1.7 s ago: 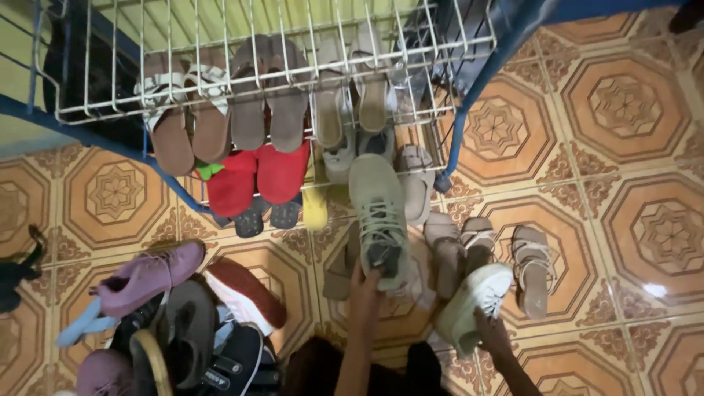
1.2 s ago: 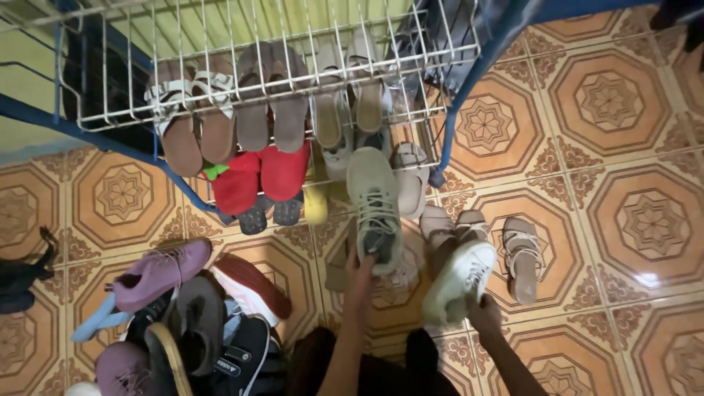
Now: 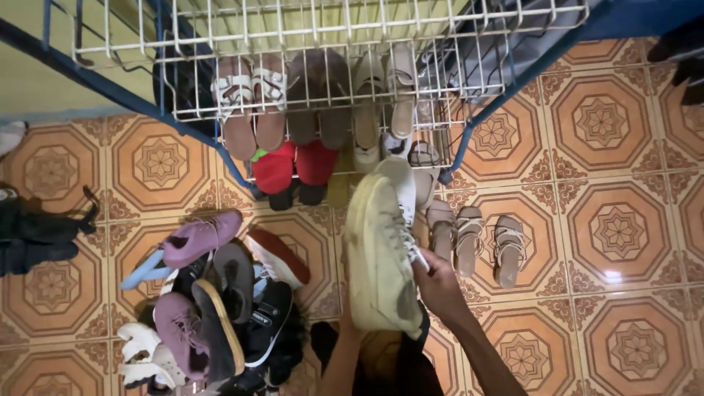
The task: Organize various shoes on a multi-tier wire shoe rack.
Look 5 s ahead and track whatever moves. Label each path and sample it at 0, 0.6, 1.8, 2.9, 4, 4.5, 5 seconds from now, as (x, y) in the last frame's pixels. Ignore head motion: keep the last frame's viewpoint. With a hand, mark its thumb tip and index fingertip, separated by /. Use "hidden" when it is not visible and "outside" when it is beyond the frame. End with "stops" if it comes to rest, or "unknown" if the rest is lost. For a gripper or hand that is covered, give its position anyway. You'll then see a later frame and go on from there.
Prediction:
grey-green knit sneaker: (398, 189) (339, 246) (339, 243) (322, 233) (325, 252) (318, 248) (318, 248)
cream white sneaker: (381, 253) (408, 271) (394, 227) (370, 228) (350, 240) stops
cream white sneaker: (366, 157) (366, 157) (366, 157) (366, 157) (366, 150) (371, 221) (381, 243)
grey-green knit sneaker: (396, 144) (396, 144) (396, 144) (396, 144) (397, 137) (408, 205) (415, 230)
left hand: (371, 261)/(358, 242) (337, 289)/(327, 272) (350, 274)/(341, 268) (332, 260)/(325, 254) (326, 272)/(321, 273) (342, 297)/(329, 293) (360, 277)/(350, 266)
right hand: (412, 262)/(404, 254) (434, 276)/(429, 271) (406, 221)/(409, 219) (378, 231)/(381, 224) (389, 165)/(391, 143) (409, 252)/(404, 246) (406, 282)/(395, 265)

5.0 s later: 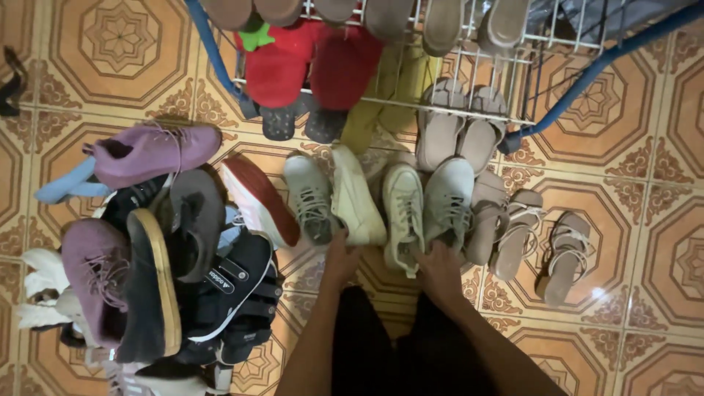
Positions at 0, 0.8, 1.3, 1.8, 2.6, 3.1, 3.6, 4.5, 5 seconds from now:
cream white sneaker: (355, 198) (355, 219) (361, 216) (389, 128) (410, 56) (399, 55) stops
cream white sneaker: (404, 216) (413, 208) (405, 226) (448, 123) (459, 60) (442, 63) stops
grey-green knit sneaker: (449, 205) (444, 194) (444, 194) (444, 194) (444, 194) (444, 194) (444, 194) (436, 189) (434, 204)
left hand: (358, 245)/(348, 228) (362, 260)/(364, 243) (366, 261)/(375, 240) (398, 180)/(404, 162) (423, 87)/(419, 83) (422, 74)/(420, 72) (392, 102)/(388, 68) (316, 214)/(291, 206) (323, 225)/(310, 227)
right hand: (421, 269)/(412, 246) (412, 268)/(405, 254) (408, 277)/(399, 261) (445, 196)/(437, 182) (460, 100)/(453, 83) (455, 85)/(447, 69) (453, 92)/(465, 64) (442, 210)/(463, 196) (448, 216)/(457, 203)

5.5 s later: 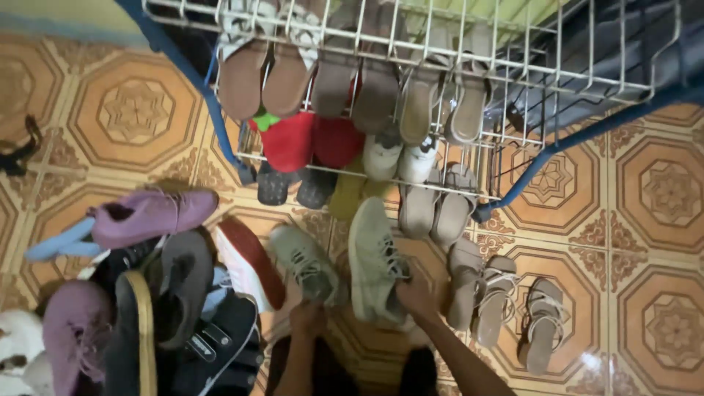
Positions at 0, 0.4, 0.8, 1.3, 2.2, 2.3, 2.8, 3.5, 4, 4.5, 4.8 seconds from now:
grey-green knit sneaker: (307, 265) (373, 248) (436, 232) (454, 185) (463, 175) (465, 173) (472, 144) (467, 155) (467, 150) (462, 147) (469, 144)
grey-green knit sneaker: (376, 262) (372, 264) (406, 251) (424, 196) (435, 169) (436, 170) (436, 163) (429, 169) (430, 166) (425, 162) (410, 164)
left hand: (324, 280)/(324, 280) (336, 288)/(335, 282) (359, 282)/(361, 276) (384, 240)/(390, 239) (449, 201)/(416, 186) (446, 195)/(416, 182) (428, 183)/(415, 174) (422, 172)/(386, 176) (424, 170)/(428, 174) (419, 165)/(424, 182) (413, 176)/(406, 185)
right hand: (403, 270)/(402, 248) (393, 287)/(385, 269) (431, 278)/(428, 266) (451, 219)/(445, 217) (460, 196)/(455, 192) (469, 191)/(455, 190) (490, 154)/(476, 145) (467, 188)/(471, 182) (481, 181)/(478, 165) (467, 179)/(470, 167) (462, 192)/(482, 162)

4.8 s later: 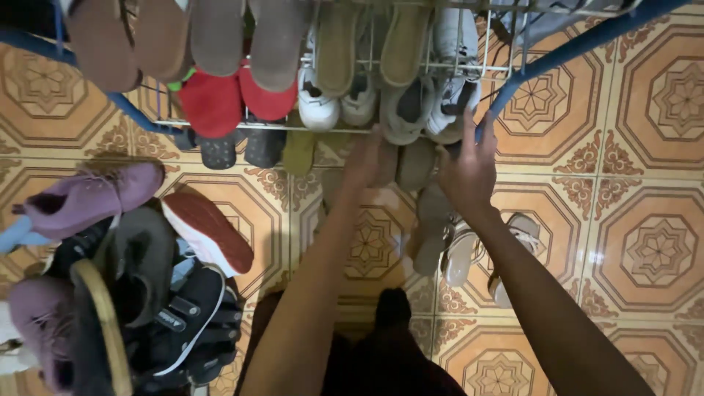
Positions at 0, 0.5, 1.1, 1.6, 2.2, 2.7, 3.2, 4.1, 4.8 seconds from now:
grey-green knit sneaker: (454, 77) (419, 100) stops
purple lace-up sneaker: (92, 198) (92, 198) (92, 198) (92, 198) (92, 198) (92, 198) (92, 198) (92, 198) (75, 178)
purple lace-up sneaker: (44, 330) (44, 330) (44, 330) (44, 330) (44, 330) (44, 330) (44, 330) (43, 309) (14, 324)
left hand: (378, 129)/(375, 137) (360, 235)/(393, 217) outside outside outside outside outside (71, 340)/outside (15, 349)/outside
right hand: (439, 153)/(467, 109) (390, 244)/(386, 199) outside outside outside outside outside outside outside

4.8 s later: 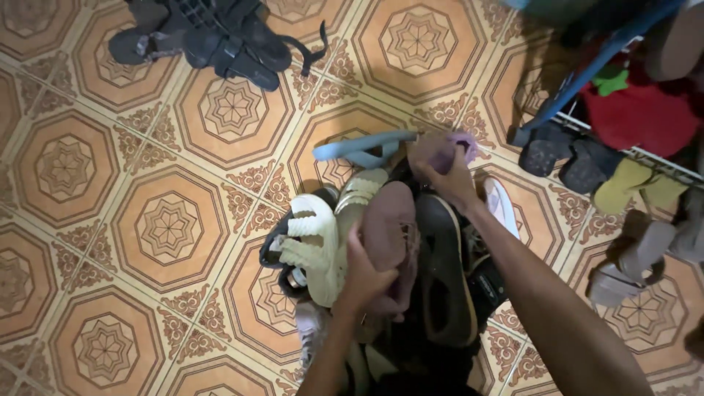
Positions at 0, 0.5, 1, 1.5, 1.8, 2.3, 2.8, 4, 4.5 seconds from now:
purple lace-up sneaker: (442, 152) (451, 203) (527, 338) outside outside outside outside outside outside
purple lace-up sneaker: (391, 244) (362, 239) (404, 361) outside hidden outside outside outside outside
left hand: (393, 267)/(354, 219) (367, 262)/(317, 209) outside/(320, 266) outside unknown
right hand: (417, 167)/(445, 135) (453, 281)/(467, 264) outside unknown

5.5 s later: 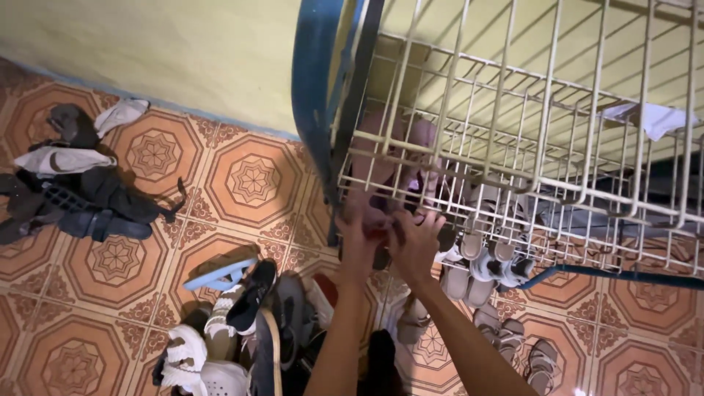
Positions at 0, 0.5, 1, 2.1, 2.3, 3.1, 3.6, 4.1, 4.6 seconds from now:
left hand: (357, 208)/(350, 205) (374, 205)/(348, 191) (376, 200)/(350, 189) (366, 214)/(378, 205) (392, 213)/(388, 204) (376, 224)/(400, 225) (372, 247)/(396, 230) (372, 346)/(374, 309) outside
right hand: (391, 223)/(398, 211) (401, 228)/(405, 212) (407, 226)/(404, 214) (445, 215)/(459, 204) (447, 217)/(452, 213) (410, 215)/(415, 191) (422, 269)/(427, 238) (441, 342)/(444, 302) outside

